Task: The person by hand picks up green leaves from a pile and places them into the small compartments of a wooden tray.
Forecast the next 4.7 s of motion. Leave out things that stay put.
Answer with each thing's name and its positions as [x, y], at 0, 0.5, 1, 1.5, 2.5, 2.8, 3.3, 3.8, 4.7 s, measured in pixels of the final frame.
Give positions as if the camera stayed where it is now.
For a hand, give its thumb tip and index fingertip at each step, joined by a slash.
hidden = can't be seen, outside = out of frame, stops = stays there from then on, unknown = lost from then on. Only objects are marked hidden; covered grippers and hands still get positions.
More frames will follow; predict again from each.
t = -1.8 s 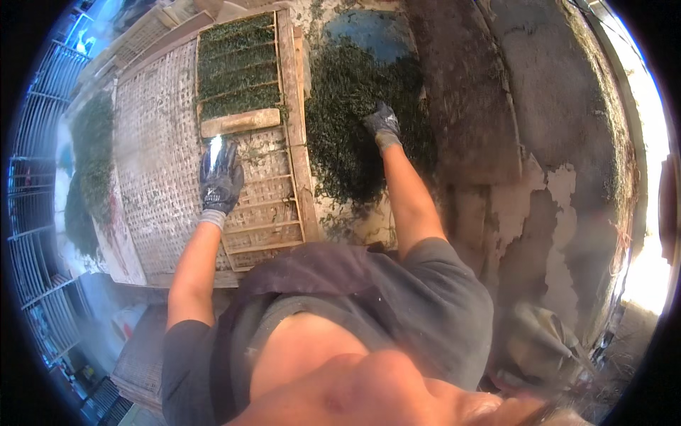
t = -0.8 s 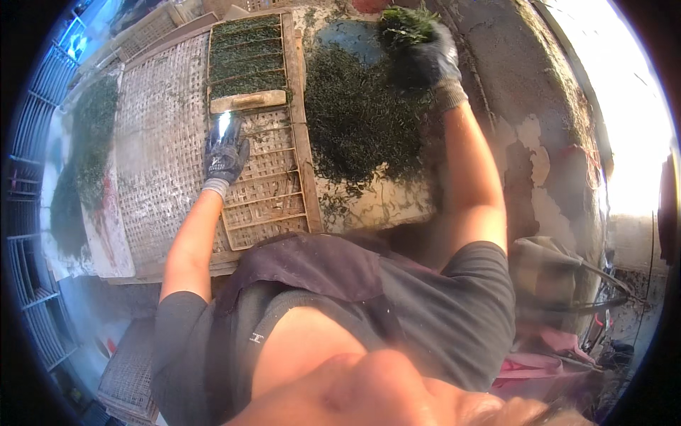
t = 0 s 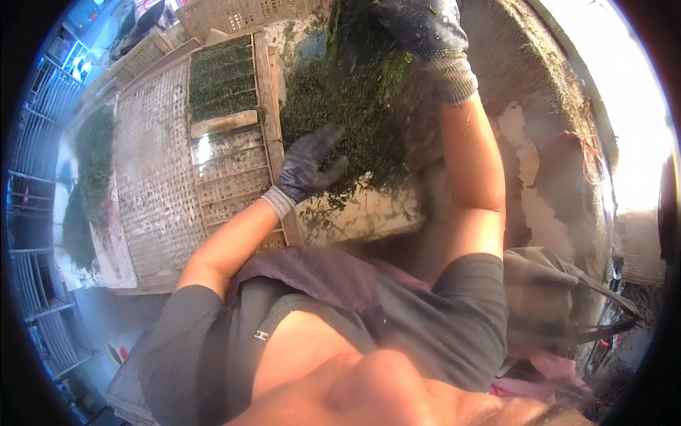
bunch of green leaves: [367, 43] [331, 157] [302, 125] [328, 74] [340, 39] [317, 144] [210, 151] [220, 151] [201, 166]
left hand: [345, 159]/[337, 121] [328, 136]/[338, 136] [299, 102]/[311, 93] [304, 48]/[348, 12] unknown
right hand: outside [347, 85]/[347, 55] [306, 144]/[301, 117] [323, 148]/[320, 131] [320, 173]/[323, 156] [336, 128]/[310, 108] [259, 124]/[262, 117] [316, 117]/[324, 118] [219, 162]/[222, 152]

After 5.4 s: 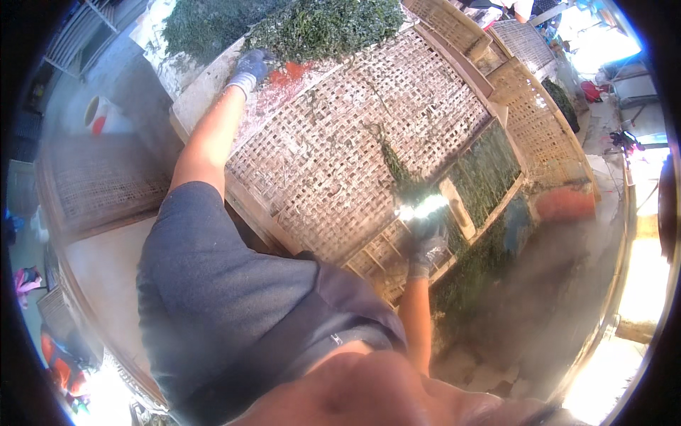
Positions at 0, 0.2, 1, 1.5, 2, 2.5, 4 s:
bunch of green leaves: [413, 194] [407, 192] [450, 234] [442, 224] [436, 219] [445, 227] [424, 195]
left hand: [262, 65]/[258, 53] [266, 64]/[265, 58] [429, 208]/[440, 194] [406, 206]/[424, 196] [431, 244]/[442, 231] [415, 238]/[420, 223] [403, 242]/[417, 237]
right hand: [423, 216]/[427, 211] [421, 217]/[428, 211] [446, 236]/[453, 231] [425, 232]/[437, 220] [449, 246]/[460, 237] [399, 189]/[398, 189] [441, 201]/[433, 190]

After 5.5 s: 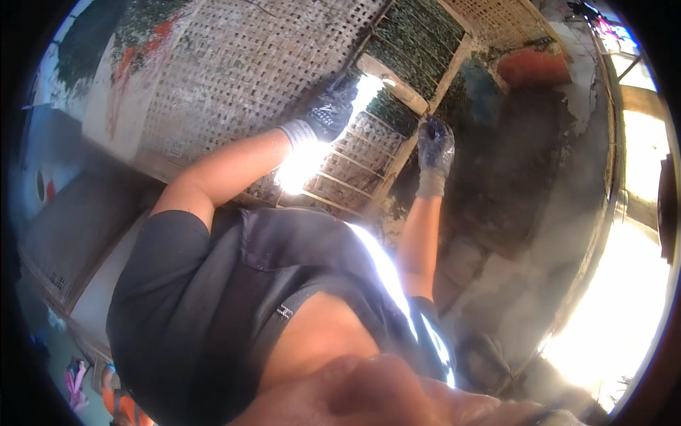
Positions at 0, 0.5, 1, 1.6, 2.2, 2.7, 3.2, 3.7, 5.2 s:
wooden press block with handle: [393, 84] [393, 84] [381, 103] [390, 116] stops
bunch of green leaves: [387, 109] [375, 106] [387, 100] [402, 95] stops
bunch of green leaves: hidden hidden hidden hidden [427, 152] [511, 156] [489, 178] [518, 172] [452, 166]
left hand: [349, 110]/[361, 91] [346, 110]/[363, 92] [346, 112]/[364, 92] [355, 110]/[371, 87] [359, 118]/[373, 92] [410, 132]/[425, 109] [455, 180]/[470, 176] [517, 167]/[536, 157] [448, 157]/[454, 161]
right hand: [418, 123]/[423, 116] [380, 102]/[388, 85] [379, 106]/[382, 101] [449, 143]/[465, 150] [417, 157]/[432, 149] [505, 164]/[522, 154] [517, 181]/[532, 168] [417, 171]/[436, 164] [420, 195]/[430, 181]

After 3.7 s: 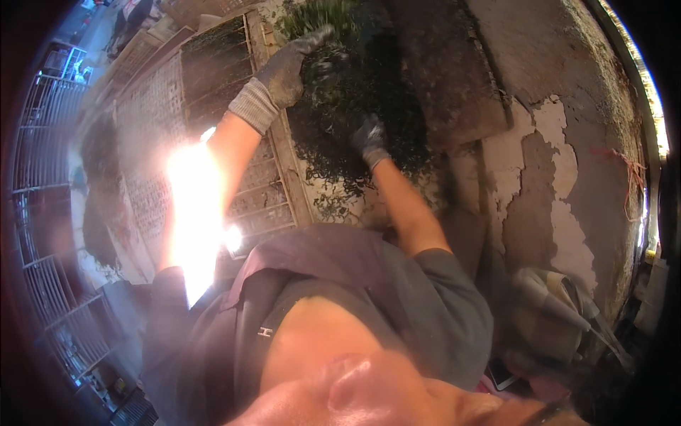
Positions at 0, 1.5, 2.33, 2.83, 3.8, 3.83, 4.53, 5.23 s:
bunch of green leaves: [328, 48] [336, 108] [287, 79] [320, 49] [233, 158] [236, 158] [211, 165] [243, 154]
small bunch of green leaves: hidden hidden hidden hidden hidden hidden [96, 202] [84, 190]
left hand: [312, 50]/[322, 14] [320, 107]/[332, 103] [214, 46]/[220, 9] [226, 88]/[235, 71] [203, 179]/[202, 162] [212, 180]/[212, 160] [178, 189]/[168, 178] [93, 177]/[92, 172]
right hand: [347, 136]/[361, 113] [336, 160]/[333, 140] [301, 128]/[302, 106] [352, 155]/[351, 139] [279, 125]/[292, 114] [282, 125]/[296, 113] [252, 158]/[250, 148] [281, 156]/[284, 141]

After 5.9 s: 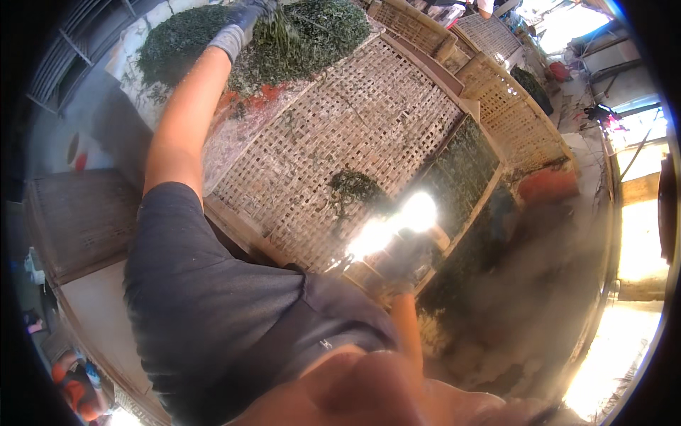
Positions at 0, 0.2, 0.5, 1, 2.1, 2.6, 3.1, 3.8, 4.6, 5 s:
bunch of green leaves: [381, 208] [387, 206] [386, 205] [396, 213] [408, 231] [396, 216] [402, 222] [409, 231] [404, 226] [411, 233]
small bunch of green leaves: [275, 23] [256, 15] [259, 23] [494, 158] [430, 254] hidden hidden hidden hidden hidden
left hand: [259, 5]/[259, 5] outside outside [467, 81]/[477, 77] [407, 247]/[422, 232] [415, 260]/[431, 244] [410, 259]/[414, 252] [362, 205]/[368, 189] [358, 185]/[344, 156] [393, 220]/[408, 183]
right hand: [400, 243]/[417, 236] [402, 243]/[421, 236] [412, 238]/[419, 234] [428, 233]/[428, 224] [408, 253]/[422, 239] [429, 261]/[436, 253] [366, 219]/[364, 206] [437, 266]/[439, 255] [442, 261]/[449, 247] [442, 251]/[442, 247]

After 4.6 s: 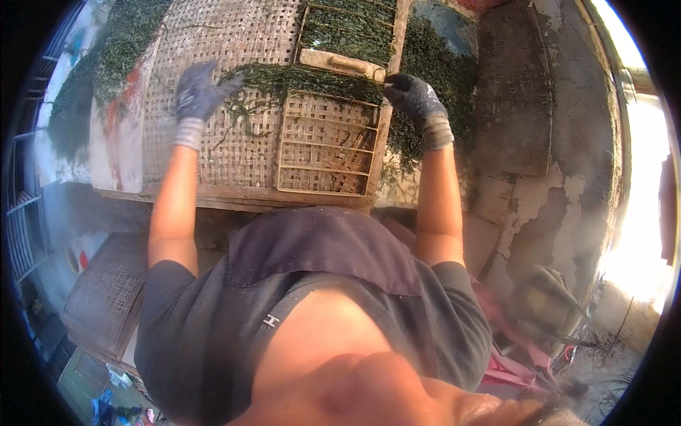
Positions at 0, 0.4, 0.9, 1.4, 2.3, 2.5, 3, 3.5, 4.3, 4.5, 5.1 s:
bunch of green leaves: [314, 83] [320, 84] [298, 79] [270, 82] [325, 82] [325, 81] [297, 86] [336, 89] [341, 93] stops
left hand: [241, 81]/[217, 69] [286, 83]/[272, 41] [228, 69]/[219, 46] [297, 115]/[315, 106] [323, 113]/[324, 99] [329, 111]/[331, 95] [337, 103]/[335, 84] [334, 112]/[329, 93] [328, 99]/[332, 74] [331, 99]/[337, 73] [318, 99]/[328, 78]
right hand: [382, 93]/[384, 76] [368, 80]/[369, 77] [347, 58]/[342, 59] [286, 80]/[282, 72] [354, 88]/[354, 74] [346, 90]/[346, 78] [292, 75]/[288, 59] [249, 102]/[252, 84] [347, 108]/[342, 86] [347, 99]/[344, 78] [374, 89]/[376, 80]

